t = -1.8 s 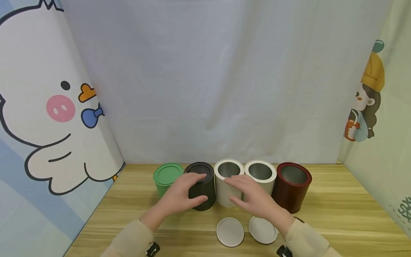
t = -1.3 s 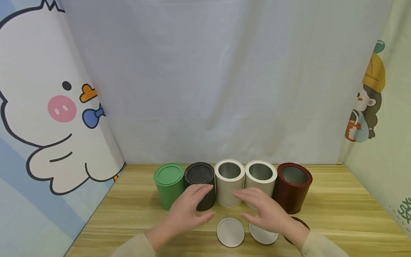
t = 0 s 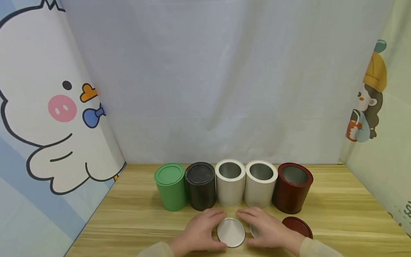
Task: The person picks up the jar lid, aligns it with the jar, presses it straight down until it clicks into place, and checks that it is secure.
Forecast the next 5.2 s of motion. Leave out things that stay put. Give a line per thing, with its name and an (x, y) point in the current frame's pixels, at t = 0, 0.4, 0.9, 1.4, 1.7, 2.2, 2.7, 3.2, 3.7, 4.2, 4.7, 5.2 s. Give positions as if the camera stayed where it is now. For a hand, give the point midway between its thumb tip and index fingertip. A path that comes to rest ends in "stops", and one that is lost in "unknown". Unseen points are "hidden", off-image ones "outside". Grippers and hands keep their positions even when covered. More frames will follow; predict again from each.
white round jar lid: (231, 233) (231, 233) (231, 233) (231, 233) (231, 233) (230, 233) (232, 228) (233, 217) (234, 201) (234, 186) (232, 177) (230, 166)
left hand: (223, 223) (223, 226) (223, 227) (222, 226) (222, 226) (222, 227) (223, 221) (223, 211) (223, 196) (222, 183) (220, 174) (220, 164)
right hand: (235, 222) (233, 225) (233, 226) (232, 226) (232, 226) (232, 226) (234, 221) (234, 213) (235, 197) (235, 184) (235, 175) (234, 165)

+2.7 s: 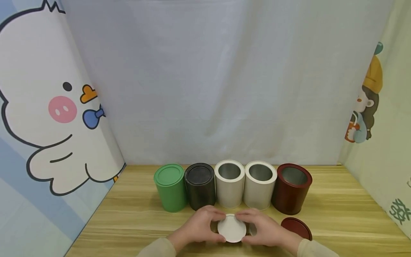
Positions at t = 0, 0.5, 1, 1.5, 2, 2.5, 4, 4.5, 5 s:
white round jar lid: (232, 228) (232, 218) (234, 201) (233, 187) (231, 178) (230, 167) (229, 169) stops
left hand: (222, 222) (223, 212) (222, 197) (222, 184) (220, 175) (220, 165) stops
right hand: (233, 221) (234, 213) (234, 198) (234, 185) (234, 176) (233, 166) stops

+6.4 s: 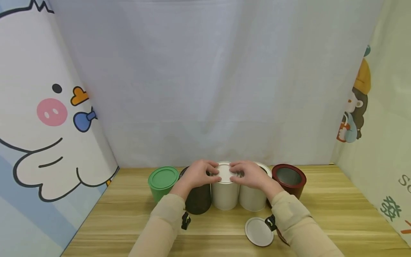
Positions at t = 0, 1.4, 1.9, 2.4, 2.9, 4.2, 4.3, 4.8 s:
left hand: (217, 173) (217, 172) (220, 171) (229, 179) (242, 193) (251, 221) (250, 221) (250, 224)
right hand: (226, 171) (227, 171) (232, 173) (242, 179) (254, 186) (263, 217) (263, 218) (260, 222)

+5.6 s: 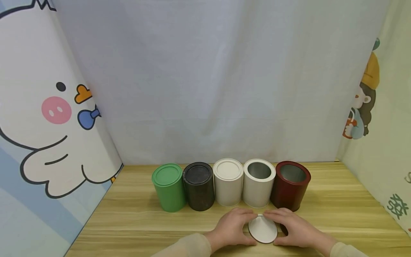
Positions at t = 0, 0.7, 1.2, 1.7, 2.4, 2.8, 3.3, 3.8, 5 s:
white round jar lid: (263, 229) (263, 229) (262, 229) (261, 229) (262, 222) (263, 215) (264, 206) (264, 197) (262, 171)
left hand: (251, 222) (250, 223) (249, 223) (249, 222) (249, 215) (249, 209) (249, 200) (249, 191) (248, 167)
right hand: (261, 222) (261, 222) (260, 223) (259, 223) (260, 216) (262, 210) (264, 203) (264, 194) (264, 170)

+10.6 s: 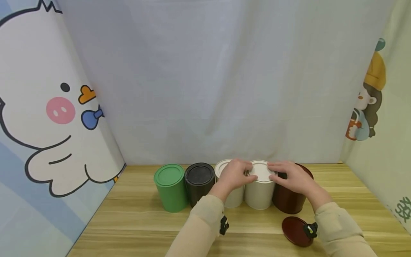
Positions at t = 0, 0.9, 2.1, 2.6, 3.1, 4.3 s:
left hand: (248, 174) (262, 179) (285, 213) (285, 221) (284, 221) (282, 223)
right hand: (263, 169) (272, 175) (293, 205) (294, 216) (294, 222) (293, 225)

